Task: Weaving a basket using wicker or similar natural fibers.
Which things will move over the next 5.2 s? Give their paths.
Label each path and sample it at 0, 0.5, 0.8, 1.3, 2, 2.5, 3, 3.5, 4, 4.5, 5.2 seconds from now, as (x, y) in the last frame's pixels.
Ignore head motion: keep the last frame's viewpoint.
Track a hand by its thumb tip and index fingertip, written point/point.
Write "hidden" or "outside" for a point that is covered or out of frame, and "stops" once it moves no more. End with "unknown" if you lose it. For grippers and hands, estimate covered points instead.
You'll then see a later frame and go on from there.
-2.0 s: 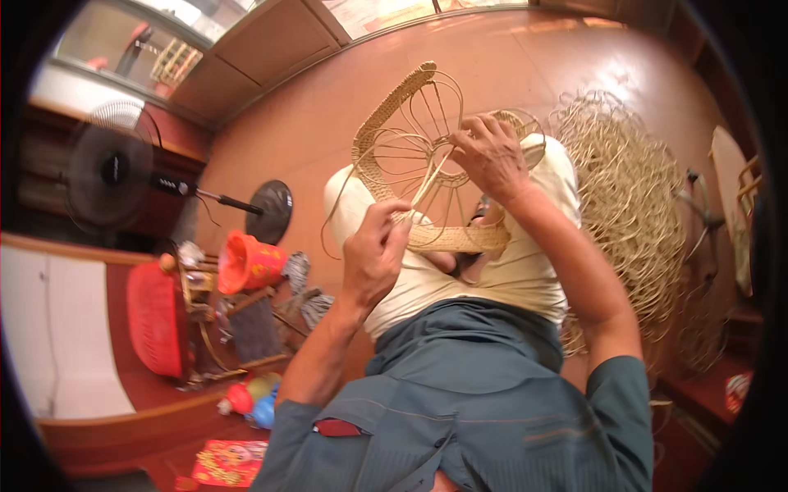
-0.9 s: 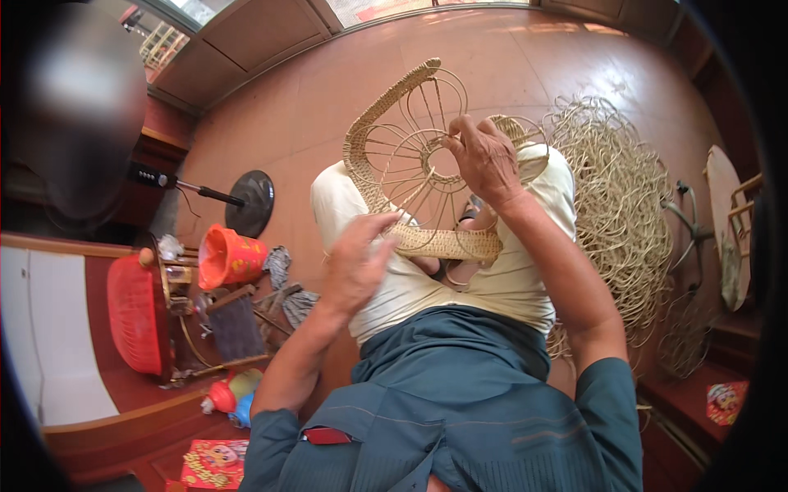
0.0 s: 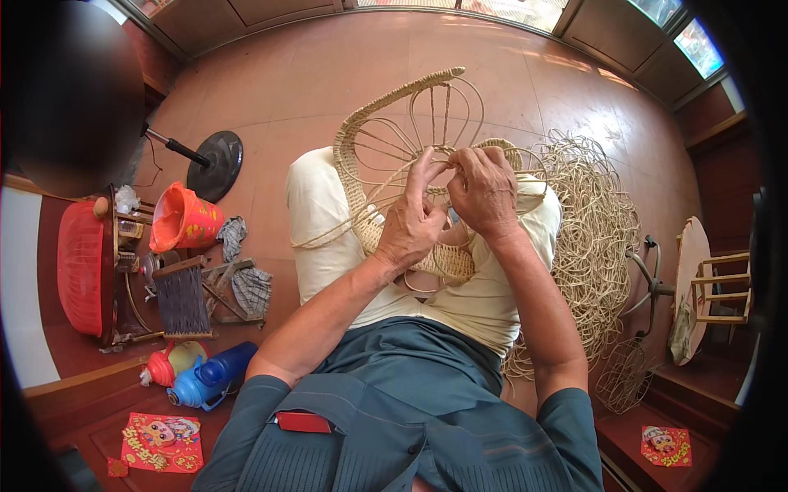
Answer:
long wicker strand: (363, 209) (335, 181) (335, 213) (241, 236) (244, 243) (344, 216) (335, 228) (317, 190) (280, 218) (279, 228) (420, 159)
left hand: (445, 210)/(430, 150) (440, 193)/(441, 185) (274, 250)/(266, 220) (123, 360)/(129, 366) (98, 370)/(98, 370) (316, 240)/(319, 209) (444, 203)/(429, 144) (433, 207)/(437, 190) (155, 301)/(144, 283) (176, 271)/(171, 253) (416, 183)/(407, 172)
right hand: (462, 175)/(458, 162) (452, 173)/(455, 163) (451, 162)/(464, 161) (437, 160)/(450, 156) (441, 155)/(457, 146) (446, 161)/(456, 160) (456, 167)/(459, 161) (450, 173)/(453, 162) (441, 161)/(454, 159) stops

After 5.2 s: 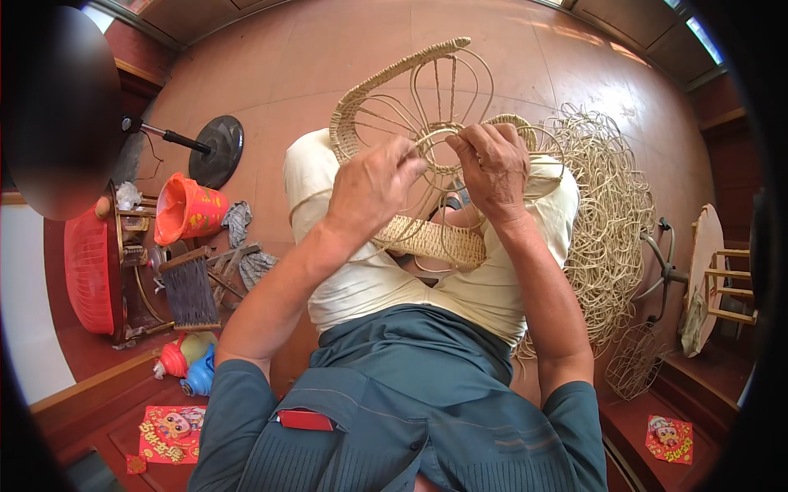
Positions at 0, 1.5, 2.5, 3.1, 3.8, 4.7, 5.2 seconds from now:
long wicker strand: (425, 139) (447, 124) (456, 98) (469, 59) (477, 55) (470, 42) (462, 71)
left hand: (422, 165)/(412, 153) (447, 115)/(438, 105) (471, 45)/(456, 37) (467, 41)/(453, 35) (469, 40)/(458, 35) (475, 26)/(462, 20) (449, 44)/(448, 34)
right hand: (451, 140)/(462, 142) (449, 144)/(465, 145) (476, 134)/(486, 134) (487, 67)/(492, 64) (492, 41)/(491, 41) (473, 52)/(473, 48) (472, 52)/(473, 56)

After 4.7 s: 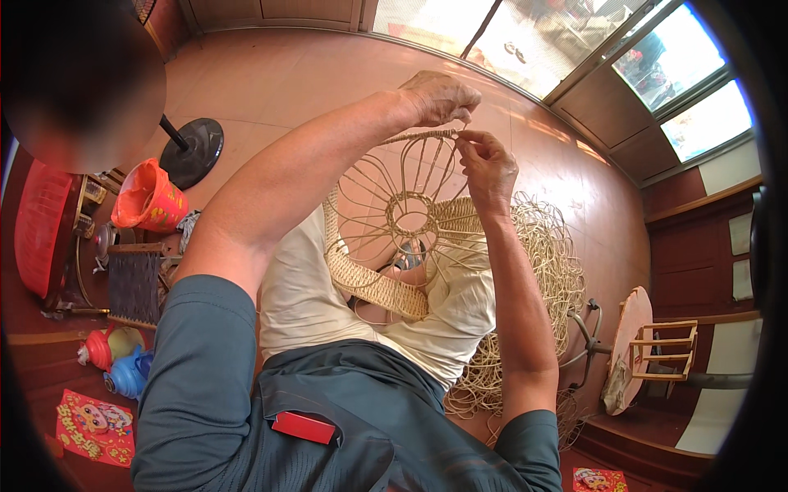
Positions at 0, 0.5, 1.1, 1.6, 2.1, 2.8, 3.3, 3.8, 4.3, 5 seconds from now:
long wicker strand: (461, 130) (448, 154) (448, 163) (438, 160) (329, 132) (228, 108) (356, 136) (358, 117) (454, 157) (444, 163)
left hand: (470, 117)/(461, 109) (447, 130)/(448, 121) (450, 155)/(439, 151) (430, 170)/(426, 174) (268, 127)/(267, 157) unknown
right hand: (461, 139)/(462, 135) (460, 139)/(459, 142) (459, 139)/(455, 143) (460, 147)/(460, 144) (450, 139)/(461, 127) (458, 130)/(457, 134) (453, 149)/(448, 152) (440, 161)/(441, 163) (471, 144)/(469, 143) (456, 150)/(456, 144)

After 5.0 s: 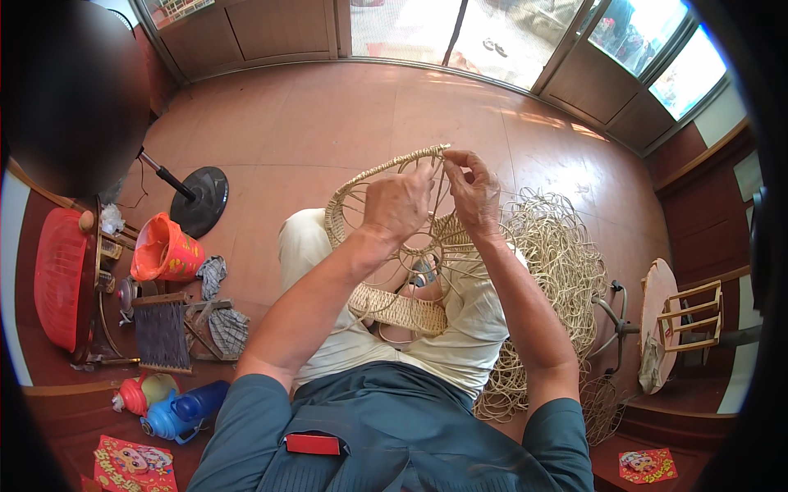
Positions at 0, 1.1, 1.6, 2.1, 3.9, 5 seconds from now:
long wicker strand: (437, 178) (232, 178) (308, 283) (309, 267) (438, 172) (438, 208)
left hand: (424, 183)/(418, 181) (50, 240)/(55, 254) (161, 213)/(162, 211) (413, 271)/(413, 265) (416, 159)/(418, 154) (435, 247)/(426, 247)
right hand: (447, 163)/(447, 157) (440, 145)/(444, 147) (441, 142)/(444, 147) (448, 147)/(447, 150) (433, 172)/(432, 173) (439, 171)/(448, 154)

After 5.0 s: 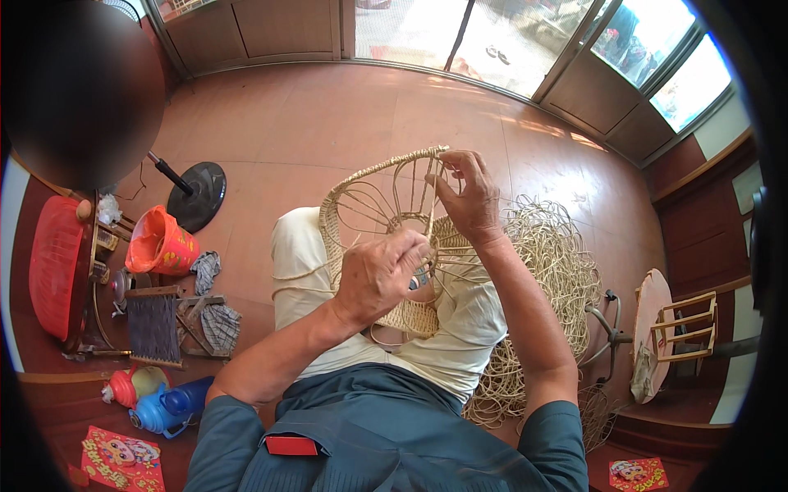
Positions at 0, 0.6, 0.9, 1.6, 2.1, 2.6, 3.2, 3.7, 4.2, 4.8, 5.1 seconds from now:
long wicker strand: (432, 209) (373, 175) (288, 184) (235, 197) (224, 185) (304, 209) (352, 257) (221, 223) (278, 233) (285, 216) (296, 204)
left hand: (428, 248)/(419, 247) (329, 208)/(320, 208) (236, 190)/(230, 190) (128, 246)/(122, 254) (100, 244)/(88, 255) (299, 227)/(292, 206) (333, 263)/(329, 256) (133, 246)/(128, 253) (238, 244)/(238, 240) (404, 207)/(405, 193) (431, 179)/(436, 176)
right hand: (435, 174)/(445, 156) (439, 160)/(442, 156) (440, 156)/(444, 153) (433, 151)/(438, 150) (431, 150)/(434, 149) (435, 151)/(441, 150) (432, 148)/(436, 148) (433, 146)/(437, 147) (443, 151)/(438, 157) (447, 159)/(441, 166) (442, 176)/(434, 180)

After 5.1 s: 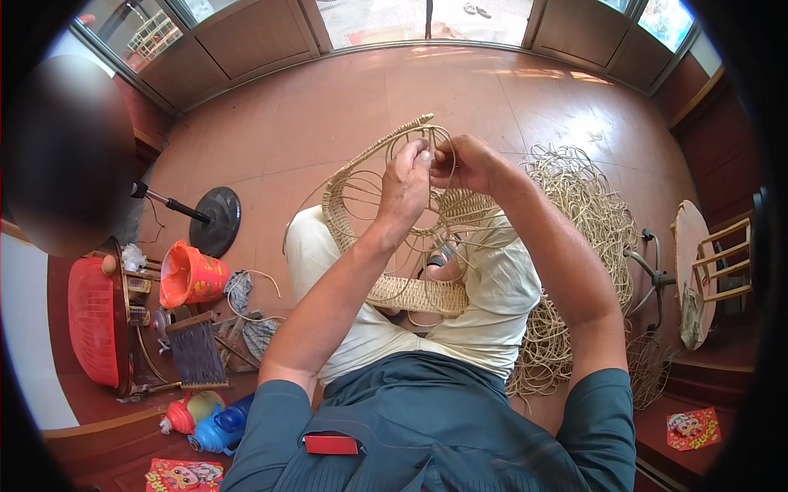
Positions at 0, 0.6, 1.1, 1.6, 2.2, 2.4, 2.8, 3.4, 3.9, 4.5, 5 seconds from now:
long wicker strand: (298, 209) (462, 123) (433, 217) (429, 214) (426, 251) (422, 284) (429, 233) (400, 244) (244, 211) (310, 207) (320, 212)
left hand: (426, 151)/(432, 146) (439, 149)/(431, 155) (433, 178)/(423, 182) (430, 187)/(416, 193) (423, 216)/(413, 222) (434, 226)/(433, 226) (430, 240)/(425, 241) (367, 274)/(376, 282) (49, 266)/(55, 271) (179, 232)/(184, 223) (428, 243)/(422, 217)
right hand: (439, 144)/(433, 151) (479, 141)/(485, 142) (429, 255)/(432, 228) (405, 242)/(419, 204) (421, 271)/(417, 281) (420, 310)/(420, 314) (449, 272)/(445, 261) (431, 212)/(434, 205) (429, 207)/(432, 202) (435, 211)/(431, 205) (445, 211)/(432, 202)

